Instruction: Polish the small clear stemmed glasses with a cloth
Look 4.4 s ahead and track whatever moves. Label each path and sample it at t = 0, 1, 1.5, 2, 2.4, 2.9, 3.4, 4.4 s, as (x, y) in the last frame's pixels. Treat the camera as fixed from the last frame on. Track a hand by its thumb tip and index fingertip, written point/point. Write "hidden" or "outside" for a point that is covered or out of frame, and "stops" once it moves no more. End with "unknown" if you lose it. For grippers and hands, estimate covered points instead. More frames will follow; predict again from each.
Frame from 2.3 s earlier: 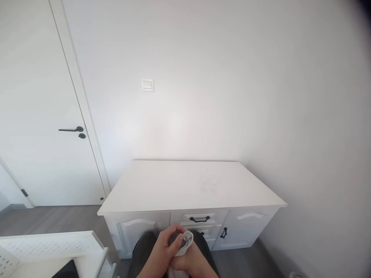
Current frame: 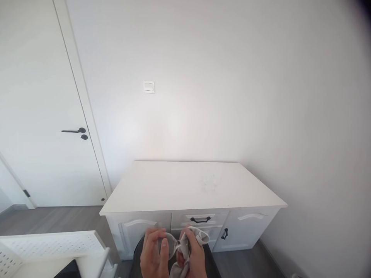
light grey cloth: hidden (189, 249) (197, 238) (184, 261) (182, 245) (187, 243) (190, 236) (218, 197)
small clear stemmed glass: (172, 245) (172, 238) (175, 237) (170, 243) (162, 239) (170, 243) (187, 228) (220, 191)
left hand: (161, 235)/(165, 237) (164, 230)/(167, 231) (172, 227)/(172, 229) (165, 223)/(165, 230) (158, 225)/(161, 229) (162, 230)/(166, 230) (182, 233)/(186, 221) (151, 192)/(150, 187)

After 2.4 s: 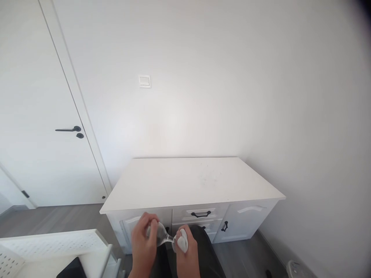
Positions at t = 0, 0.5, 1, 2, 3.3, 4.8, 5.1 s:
light grey cloth: (183, 241) (189, 238) (191, 231) (218, 191) (231, 189) (231, 187) (227, 186)
small clear stemmed glass: (163, 236) (171, 239) (188, 224) (220, 185) stops
left hand: (159, 222)/(161, 227) (163, 227)/(167, 228) (183, 229)/(186, 217) (151, 189)/(150, 184) stops
right hand: (176, 234)/(178, 245) (184, 229)/(182, 232) (194, 229)/(188, 224) (216, 191)/(217, 192) (230, 188)/(233, 188) (229, 188)/(233, 188) (227, 187)/(230, 187)

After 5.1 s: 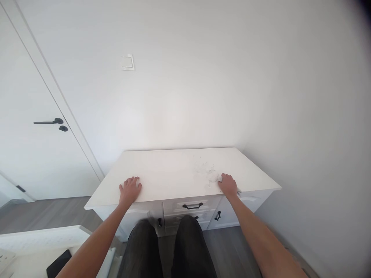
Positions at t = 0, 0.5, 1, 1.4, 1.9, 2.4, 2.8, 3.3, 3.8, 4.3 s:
light grey cloth: (221, 178) (230, 186) (222, 182) (219, 179) (208, 178) (178, 175) (165, 172) (163, 173) (181, 179) (182, 178)
small clear stemmed glass: (212, 177) (214, 177) (211, 178) (208, 175) (196, 173) (164, 172) (150, 172) (146, 172) (140, 177) (142, 175)
small clear stemmed glass: (198, 174) (198, 174) (196, 173) (195, 172) (165, 170) (135, 171) (137, 170) (135, 170) (134, 174) (134, 174)
small clear stemmed glass: (198, 164) (198, 164) (198, 164) (197, 162) (165, 161) (135, 162) stops
small clear stemmed glass: (208, 169) (208, 169) (209, 168) (206, 166) (196, 164) (164, 163) (150, 163) (145, 163) stops
left hand: (142, 184)/(139, 179) (169, 186)/(166, 179) (199, 179)/(197, 168) (197, 180)/(196, 172) (168, 178)/(167, 170) (138, 176)/(141, 169) (136, 178)/(140, 171) (133, 179)/(139, 171) (132, 182)/(130, 180) (150, 180)/(147, 178)
right hand: (220, 180)/(223, 179) (215, 181)/(213, 172) (209, 185)/(207, 174) (206, 183)/(203, 173) (194, 180)/(193, 172) (162, 180)/(163, 173) (149, 179)/(150, 172) (147, 180)/(148, 168) (174, 178)/(172, 173) (174, 179)/(174, 174)

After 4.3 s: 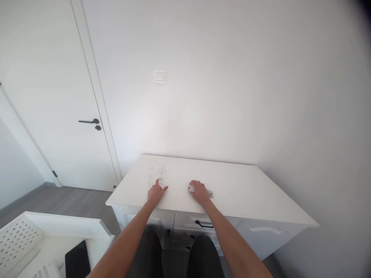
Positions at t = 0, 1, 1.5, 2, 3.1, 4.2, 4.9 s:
light grey cloth: (197, 190) (199, 188) (199, 188) (203, 183) (179, 194) (177, 191) (179, 190)
small clear stemmed glass: (158, 180) (162, 178) (163, 178) (172, 181) (176, 189) stops
left hand: (165, 187)/(162, 184) (167, 187)/(165, 186) (167, 187)/(165, 186) (171, 188)/(170, 185) (173, 194)/(172, 190) stops
right hand: (189, 189)/(189, 185) (193, 185)/(195, 182) (193, 185)/(195, 183) (200, 181)/(202, 180) (182, 200)/(174, 189) (180, 186)/(177, 180) (181, 185)/(181, 179)

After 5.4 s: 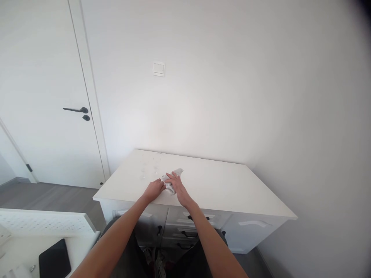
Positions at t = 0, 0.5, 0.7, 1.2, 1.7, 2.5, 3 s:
light grey cloth: (172, 180) (175, 187) (175, 186) (174, 189) (173, 187) stops
small clear stemmed glass: (169, 184) (171, 186) (172, 186) (171, 186) (174, 189) (169, 186) (170, 186)
right hand: (172, 182)/(165, 185) (178, 187)/(170, 181) (173, 186)/(170, 183) (175, 190)/(171, 187) unknown

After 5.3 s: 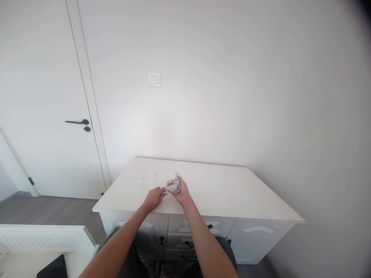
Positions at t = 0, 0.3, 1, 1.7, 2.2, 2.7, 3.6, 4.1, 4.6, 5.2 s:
light grey cloth: (173, 185) (163, 189) (175, 195) (184, 211) (183, 198) (176, 185) (183, 190) (186, 192) (195, 194) (185, 197)
small clear stemmed glass: (170, 186) (161, 187) (168, 187) (168, 187) (169, 187) (175, 188) (179, 197) (185, 194) (195, 195) (182, 203)
left hand: (165, 196)/(164, 193) (163, 192)/(161, 188) (164, 193)/(162, 190) (164, 194)/(162, 191) (165, 193)/(163, 191) (177, 194)/(176, 195) (180, 195)/(179, 206) (187, 197)/(185, 203) (177, 191)/(174, 187) (184, 188)/(183, 186)
right hand: (176, 175)/(170, 179) (168, 183)/(161, 185) (181, 184)/(181, 187) (190, 190)/(189, 190) (192, 187)/(189, 187) (180, 186)/(178, 187) (182, 183)/(180, 183) (183, 189)/(184, 186) (187, 188)/(188, 189) (173, 203)/(176, 193)

